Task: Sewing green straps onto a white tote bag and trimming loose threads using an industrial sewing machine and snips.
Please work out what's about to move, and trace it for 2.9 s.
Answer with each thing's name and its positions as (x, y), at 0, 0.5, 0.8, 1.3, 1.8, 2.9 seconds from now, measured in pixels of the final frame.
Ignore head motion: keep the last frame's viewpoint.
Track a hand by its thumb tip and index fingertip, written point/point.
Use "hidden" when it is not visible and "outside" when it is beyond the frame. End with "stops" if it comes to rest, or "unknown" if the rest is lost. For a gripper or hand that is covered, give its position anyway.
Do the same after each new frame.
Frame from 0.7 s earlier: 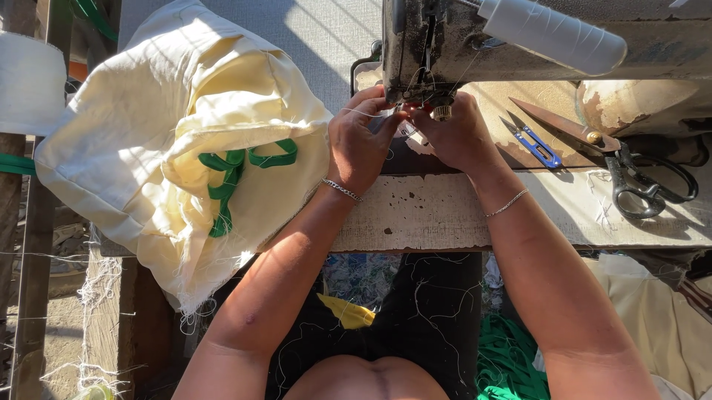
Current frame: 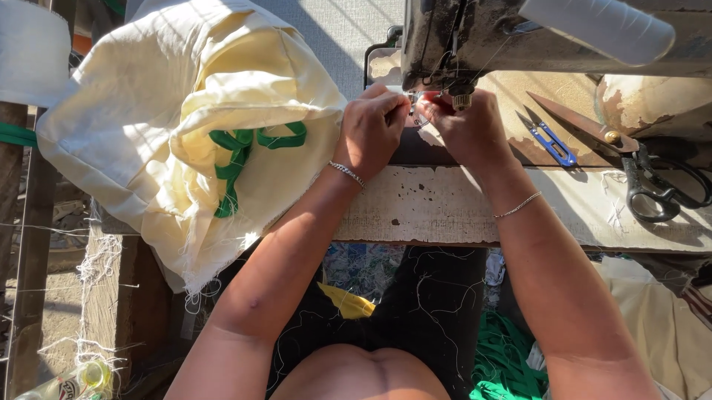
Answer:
white sewing thread: (409, 98) (399, 90) (399, 92) (400, 94) (403, 95) (408, 119)
left hand: (406, 105)/(411, 111) (399, 95)/(395, 115) (401, 95)/(400, 110) (405, 93)/(404, 106) (410, 99)/(409, 101) (399, 323)/(415, 289)
right hand: (426, 102)/(422, 104) (438, 101)/(471, 102) (432, 98)/(478, 105) (431, 96)/(471, 101) (424, 100)/(422, 96) (469, 113)/(456, 112)

